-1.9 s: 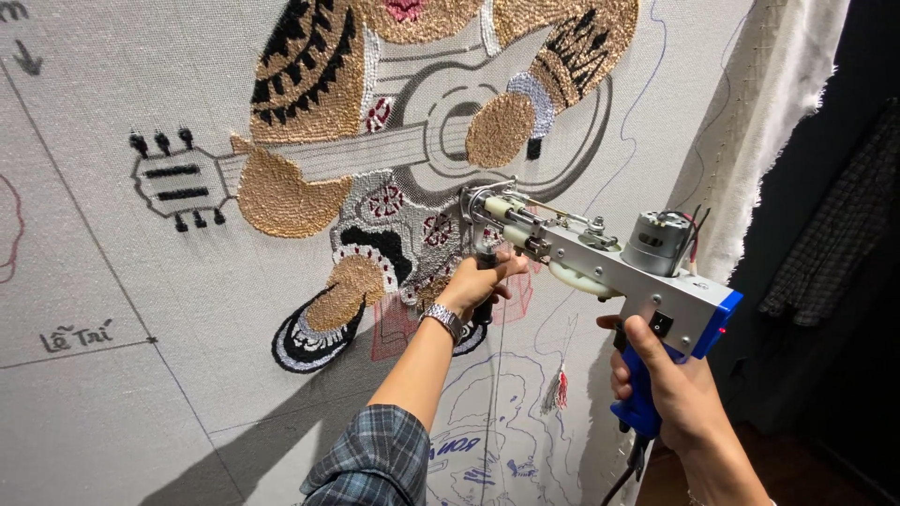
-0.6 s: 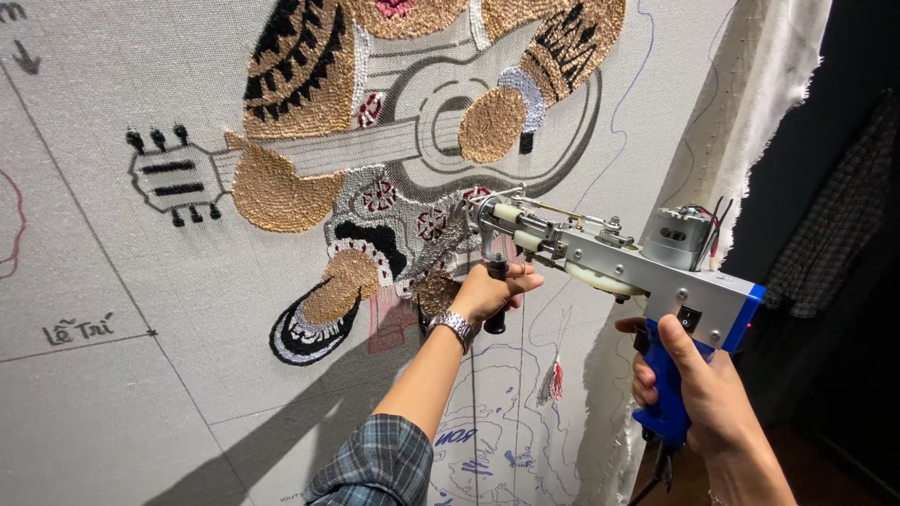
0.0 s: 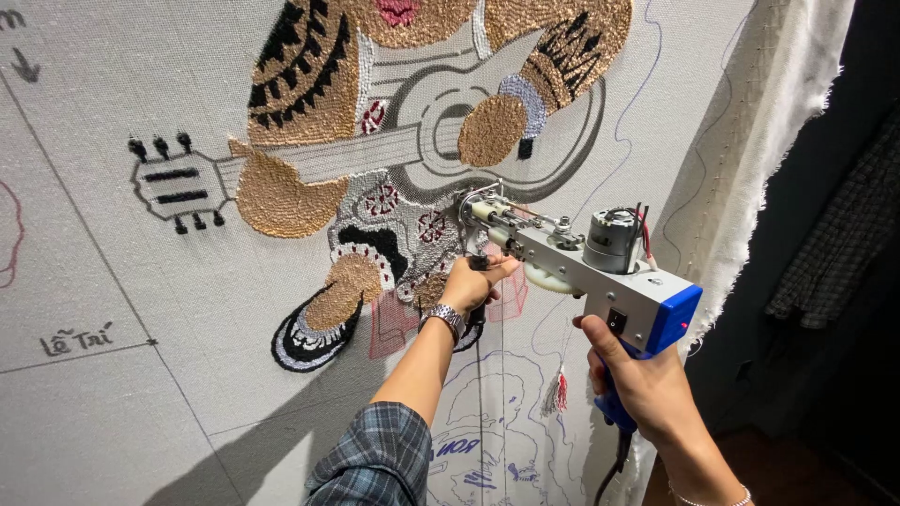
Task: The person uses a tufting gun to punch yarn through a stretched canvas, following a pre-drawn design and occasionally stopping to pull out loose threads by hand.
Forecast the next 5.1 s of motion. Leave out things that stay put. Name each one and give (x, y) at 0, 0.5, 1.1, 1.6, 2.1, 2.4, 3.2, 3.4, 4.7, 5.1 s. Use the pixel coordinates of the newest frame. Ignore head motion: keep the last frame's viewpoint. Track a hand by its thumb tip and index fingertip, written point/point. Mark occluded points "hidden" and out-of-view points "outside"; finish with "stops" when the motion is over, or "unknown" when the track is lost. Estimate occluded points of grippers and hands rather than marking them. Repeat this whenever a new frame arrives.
silver tufting gun with blue handle: (593, 278) (590, 277) (598, 282) (609, 281) (664, 299) (658, 296) (652, 299) (649, 296) (586, 281) (590, 278)
left hand: (517, 266)/(512, 265) (512, 260)/(502, 260) (514, 262)/(511, 256) (519, 263)/(510, 261) (544, 283)/(547, 284) (544, 290)/(544, 291) (543, 294)/(539, 296) (543, 290)/(538, 292) (479, 265)/(482, 266) (485, 258)/(478, 274)
right hand: (585, 321)/(581, 333) (582, 322)/(581, 339) (588, 323)/(585, 343) (610, 322)/(592, 331) (710, 351)/(653, 354) (702, 345)/(644, 356) (697, 349)/(641, 359) (695, 343)/(639, 356) (576, 329)/(552, 344) (583, 322)/(552, 339)

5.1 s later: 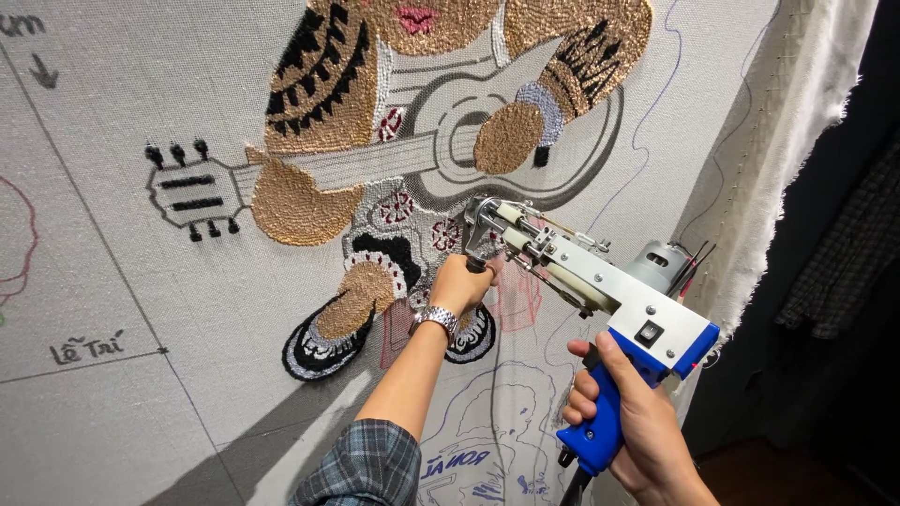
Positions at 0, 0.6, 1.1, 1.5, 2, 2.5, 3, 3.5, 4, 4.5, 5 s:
silver tufting gun with blue handle: (610, 288) (623, 289) (625, 287) (627, 287) (681, 307) (708, 313) (719, 325) (716, 330) (716, 317) (692, 299) (687, 293)
left hand: (500, 265)/(492, 280) (497, 266)/(481, 274) (495, 265)/(484, 278) (502, 265)/(485, 276) (559, 285)/(553, 271) (574, 290)/(580, 290) (500, 212)/(485, 214) (500, 227)/(495, 230) (542, 266)/(531, 262) (570, 286)/(567, 288) (567, 287)/(562, 290)
right hand: (605, 335)/(572, 351) (622, 326)/(581, 343) (626, 324)/(586, 343) (626, 326)/(587, 344) (681, 388)/(642, 371) (719, 404)/(678, 377) (719, 416)/(685, 390) (718, 421)/(684, 396) (719, 410)/(681, 383) (699, 385)/(670, 361) (694, 376)/(662, 356)

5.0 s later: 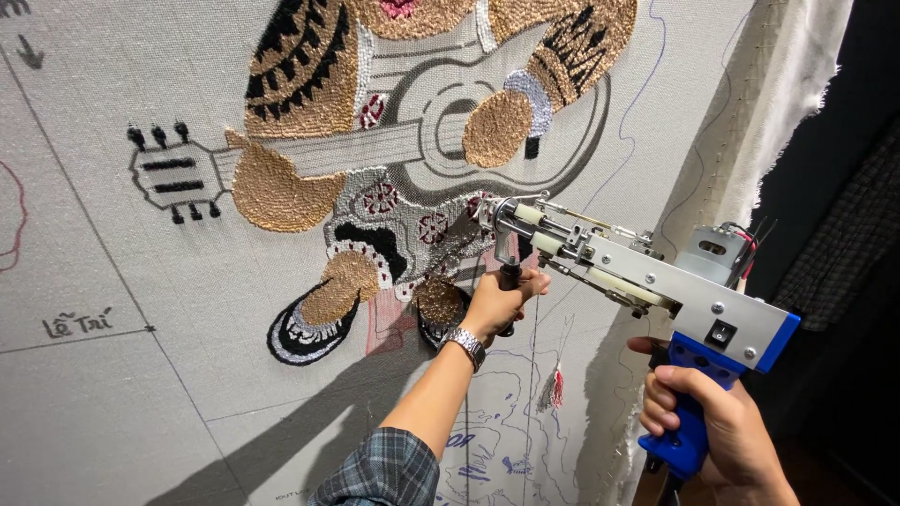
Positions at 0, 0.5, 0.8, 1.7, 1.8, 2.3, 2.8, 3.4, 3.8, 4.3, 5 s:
silver tufting gun with blue handle: (661, 285) (667, 285) (664, 283) (663, 282) (661, 280) (627, 262) (599, 271) (601, 275) (599, 275) (605, 275) (608, 278)
left hand: (545, 280)/(542, 283) (548, 281)/(543, 283) (549, 280)/(542, 282) (546, 283)/(539, 282) (544, 282)/(537, 283) (521, 265)/(516, 269) (485, 252)/(468, 261) (473, 251)/(462, 259) (472, 249)/(459, 260) (474, 251)/(459, 259) (462, 255)/(452, 253)
right hand: (662, 368)/(635, 347) (668, 370)/(636, 348) (665, 366)/(635, 344) (666, 369)/(639, 347) (661, 365)/(635, 345) (612, 343)/(587, 322) (570, 337)/(558, 331) (568, 342)/(554, 334) (565, 339)/(557, 333) (568, 338)/(558, 334) (577, 325)/(566, 321)

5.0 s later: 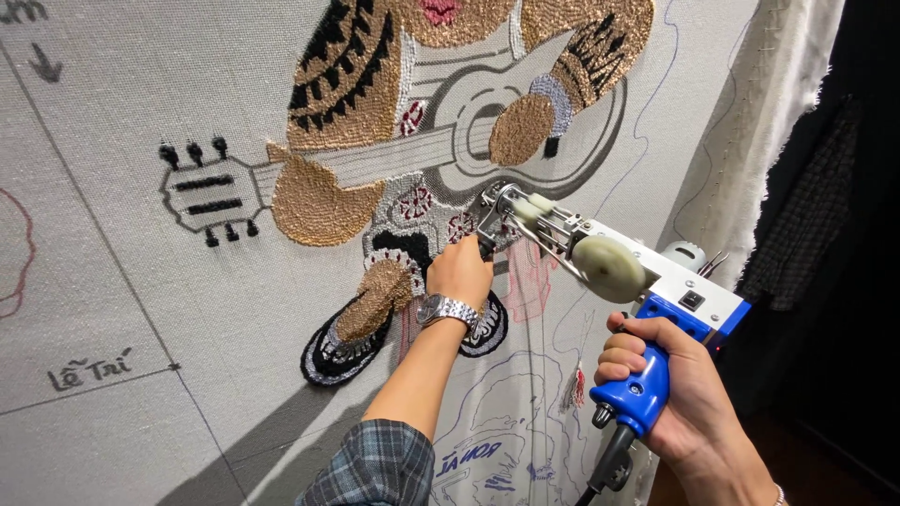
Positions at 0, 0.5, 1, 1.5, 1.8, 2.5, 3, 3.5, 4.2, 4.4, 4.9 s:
silver tufting gun with blue handle: (647, 274) (647, 276) (662, 283) (707, 298) (731, 297) (725, 304) (718, 306) (716, 311) (685, 336) (677, 335) (638, 326)
left hand: (488, 259)/(476, 257) (486, 259)/(474, 257) (502, 259)/(487, 259) (578, 284)/(574, 276) (595, 284)/(590, 285) (499, 209)/(493, 213) (503, 212)/(488, 213) (511, 240)/(501, 244) (500, 216)/(484, 187) (506, 238)/(484, 190) (535, 379)/(491, 347)
right hand: (630, 321)/(616, 318) (631, 325)/(617, 324) (645, 337)/(616, 325) (724, 389)/(677, 368) (749, 392)/(701, 368) (742, 393)/(698, 370) (739, 391)/(694, 370) (742, 401)/(695, 377) (720, 422)/(674, 398) (709, 426)/(665, 399) (698, 395)/(651, 382)

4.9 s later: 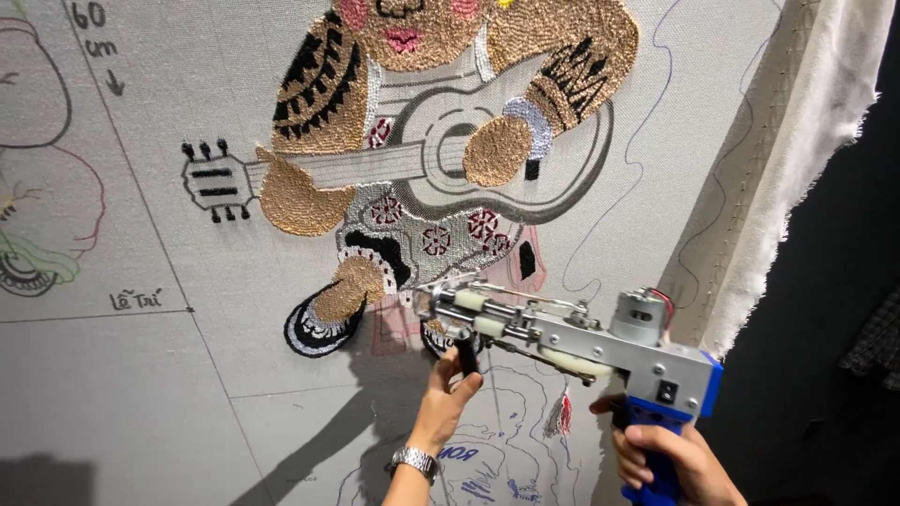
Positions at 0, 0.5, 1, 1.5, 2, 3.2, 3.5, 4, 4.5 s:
silver tufting gun with blue handle: (598, 351) (451, 365) (433, 367) (427, 358) (427, 360) (437, 343) (433, 344) stops
left hand: (479, 379)/(462, 346) (387, 421)/(394, 416) (384, 428)/(399, 438) (379, 420)/(391, 443) (379, 422)/(391, 442) (395, 404)/(406, 423) (387, 406)/(400, 426) (376, 410)/(389, 430) (380, 409)/(392, 429)
right hand: (632, 431)/(602, 412) (510, 383)/(495, 385) (495, 290)/(484, 276) (484, 242)/(477, 242) (488, 230)/(486, 217) (469, 234)/(474, 228) (463, 223)/(470, 219) (461, 215)/(473, 219) (477, 215)/(482, 218)

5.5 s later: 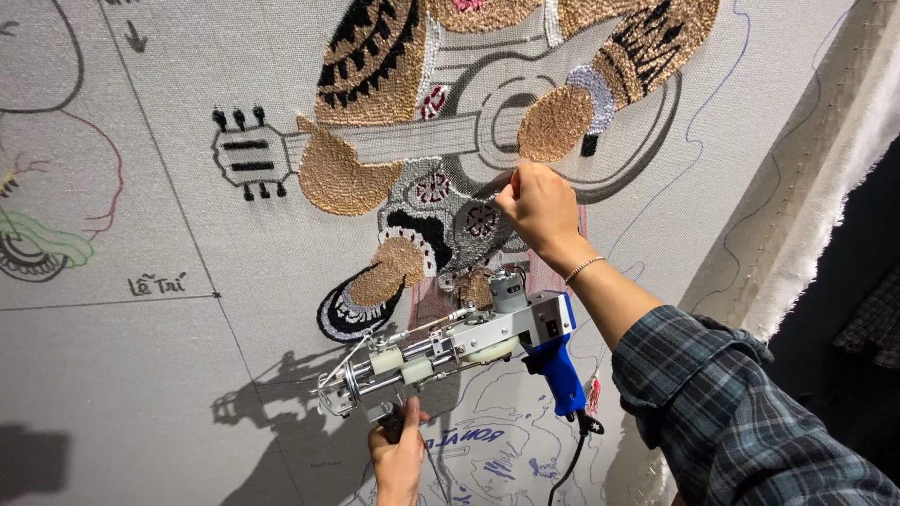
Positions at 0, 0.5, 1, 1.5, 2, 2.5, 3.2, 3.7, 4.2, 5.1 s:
silver tufting gun with blue handle: (467, 342) (473, 342) (468, 343) (463, 341) (466, 346) (473, 349) (600, 355) (678, 359) (757, 335) (769, 314)
left hand: (415, 402)/(426, 423) (417, 402)/(428, 424) (416, 404)/(427, 424) (414, 405)/(425, 426) (417, 409)/(428, 429) (417, 414)/(431, 432) (512, 398)/(521, 400) (559, 365)/(558, 363) (609, 307)/(606, 318) (625, 285)/(616, 299)
right hand: (504, 189)/(519, 190) (530, 187)/(532, 195) (509, 188)/(522, 192) (538, 185)/(544, 189) (529, 272)/(515, 271) (585, 280)/(550, 295) (676, 376)/(632, 405) (732, 402)/(691, 415) (779, 401)/(742, 409) (781, 374)/(752, 386)

